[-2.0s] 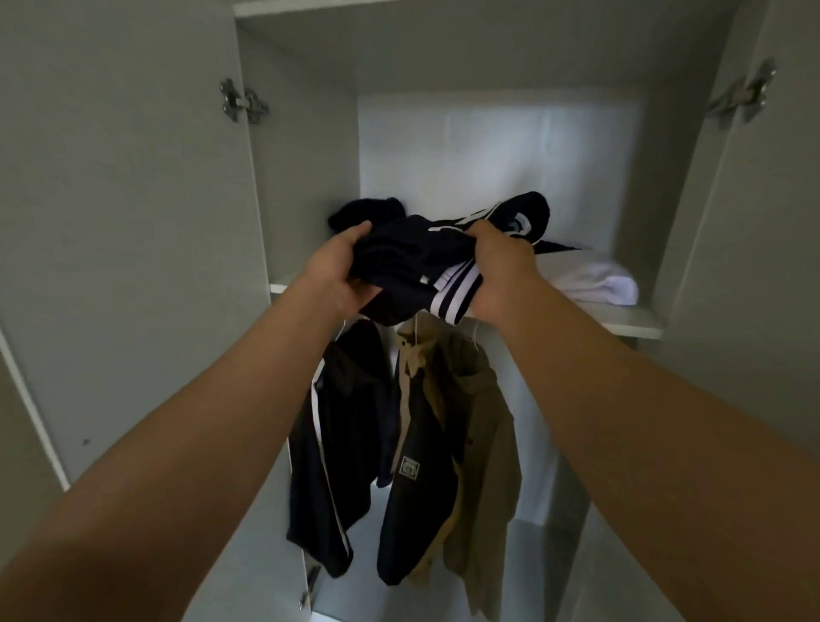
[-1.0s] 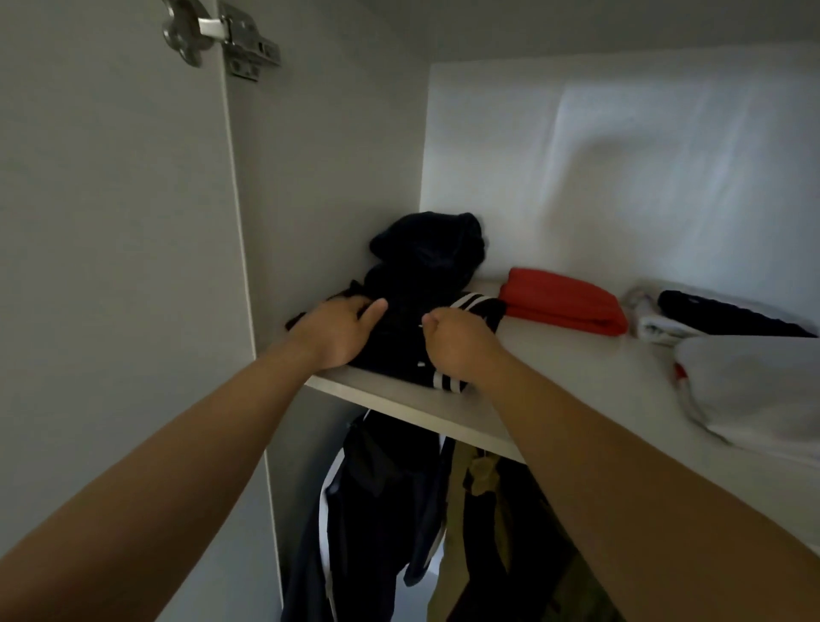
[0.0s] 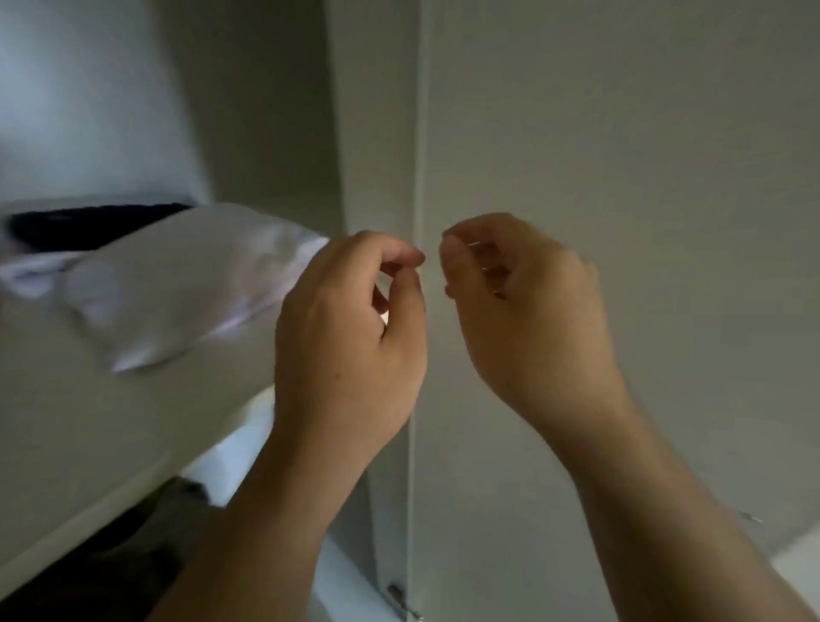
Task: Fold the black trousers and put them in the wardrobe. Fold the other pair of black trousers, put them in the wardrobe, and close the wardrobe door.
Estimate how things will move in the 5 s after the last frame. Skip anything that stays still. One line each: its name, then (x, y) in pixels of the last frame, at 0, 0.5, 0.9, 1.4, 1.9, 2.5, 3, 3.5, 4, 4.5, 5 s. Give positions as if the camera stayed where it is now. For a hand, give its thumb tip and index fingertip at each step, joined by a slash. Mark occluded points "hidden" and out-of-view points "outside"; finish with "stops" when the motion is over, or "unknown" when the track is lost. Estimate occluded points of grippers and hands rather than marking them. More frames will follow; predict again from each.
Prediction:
left hand: (402, 271)/(417, 260) outside unknown

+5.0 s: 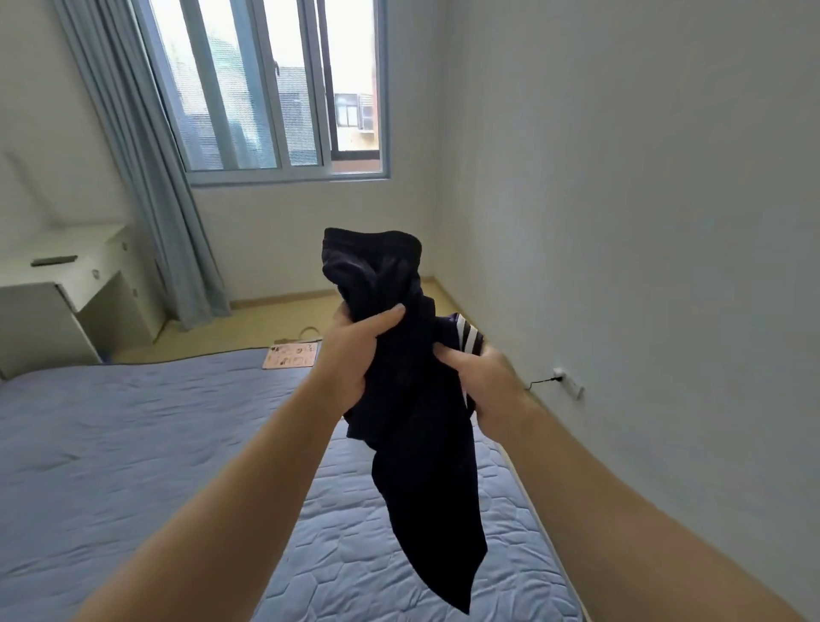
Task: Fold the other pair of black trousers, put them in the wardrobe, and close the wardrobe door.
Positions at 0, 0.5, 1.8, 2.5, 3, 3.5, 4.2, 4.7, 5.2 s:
dark trousers with three white stripes: (413, 404) (370, 418) (420, 374) (446, 356) (456, 358) (445, 344) (425, 353) (446, 357) (459, 368)
left hand: (405, 313)/(392, 295) (392, 310)/(389, 284) (400, 235)/(409, 206) (411, 192)/(402, 180) (492, 190)/(483, 210) (437, 225)/(463, 190) (400, 205)/(402, 201) (423, 213)/(437, 193) (463, 230)/(454, 233)
right hand: (430, 351)/(435, 341) (381, 358)/(405, 299) (477, 219)/(483, 223) (504, 207)/(480, 204) (503, 189)/(487, 205) (516, 181)/(498, 206) (448, 182)/(459, 161) (458, 190)/(469, 178) (480, 282)/(471, 265)

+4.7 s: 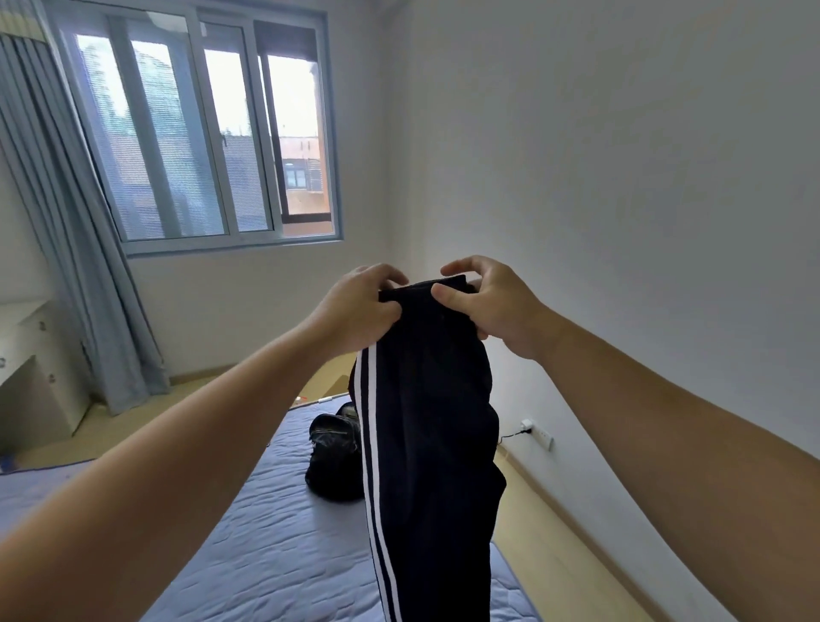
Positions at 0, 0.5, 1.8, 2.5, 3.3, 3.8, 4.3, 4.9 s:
dark trousers with three white stripes: (429, 455) (449, 457) (332, 444) (302, 431) (286, 390) (275, 389) outside outside
left hand: (394, 307)/(407, 284) (437, 320)/(427, 322) (323, 285)/(284, 281) (310, 292)/(306, 318) (242, 292)/(238, 284) (233, 377)/(234, 346) outside outside
right hand: (432, 286)/(441, 271) (460, 374)/(447, 353) (365, 393)/(366, 391) (302, 313)/(290, 339) (281, 287)/(282, 282) (289, 354)/(292, 344) outside outside

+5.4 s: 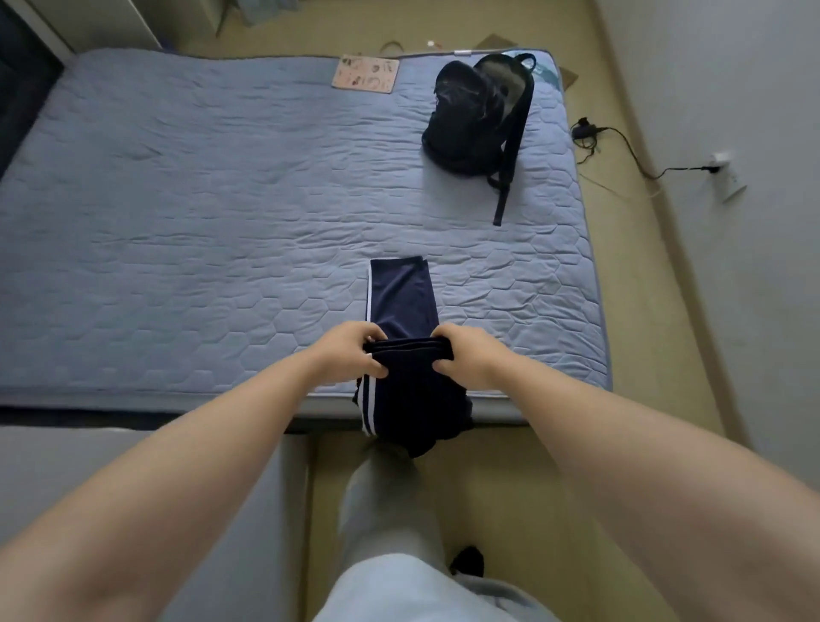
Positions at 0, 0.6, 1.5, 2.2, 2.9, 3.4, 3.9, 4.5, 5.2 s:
dark trousers with three white stripes: (410, 365) (410, 343) (406, 295) (405, 314) (409, 316) (467, 362) outside hidden hidden
left hand: (382, 377)/(389, 353) (387, 270)/(386, 262) (386, 228)/(385, 216) (391, 358)/(394, 356) (390, 364)/(400, 352) (465, 344)/(472, 344) outside unknown
right hand: (435, 364)/(432, 342) (410, 266)/(413, 258) (416, 220)/(412, 215) (427, 348)/(423, 345) (422, 353)/(420, 353) (475, 379)/(495, 369) outside unknown

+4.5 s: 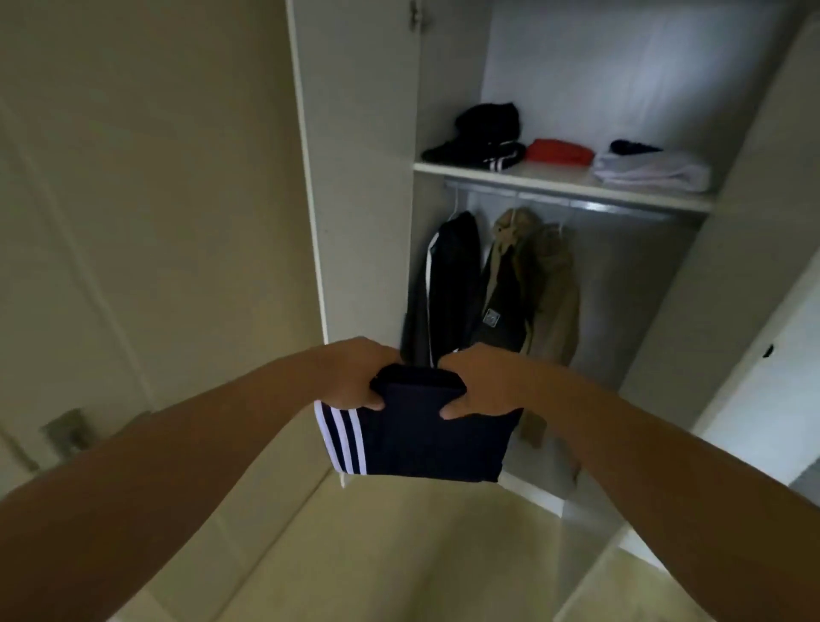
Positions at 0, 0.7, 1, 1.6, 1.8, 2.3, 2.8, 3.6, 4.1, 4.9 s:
dark trousers with three white stripes: (420, 430) (527, 242) (526, 181) (513, 88) (488, 99) (481, 152) (500, 142) stops
folded white garment: (656, 169) (656, 169) (656, 169) (656, 169) (656, 169) (656, 169) (650, 169) (644, 178) (645, 176) (666, 111)
left hand: (381, 403)/(394, 380) (493, 179)/(506, 162) (498, 113)/(511, 100) (490, 46)/(500, 29) (471, 92)/(477, 73) (483, 138)/(491, 128) (617, 154)/(625, 150) (609, 160)/(608, 163) (610, 164)/(614, 167) (638, 102)/(640, 108)
right hand: (438, 413)/(443, 393) (530, 179)/(536, 172) (534, 104)/(539, 100) (521, 44)/(527, 31) (500, 89)/(505, 73) (497, 127)/(501, 116) (648, 158)/(661, 166) (660, 150)/(666, 159) (658, 147)/(661, 159) (694, 86)/(687, 98)

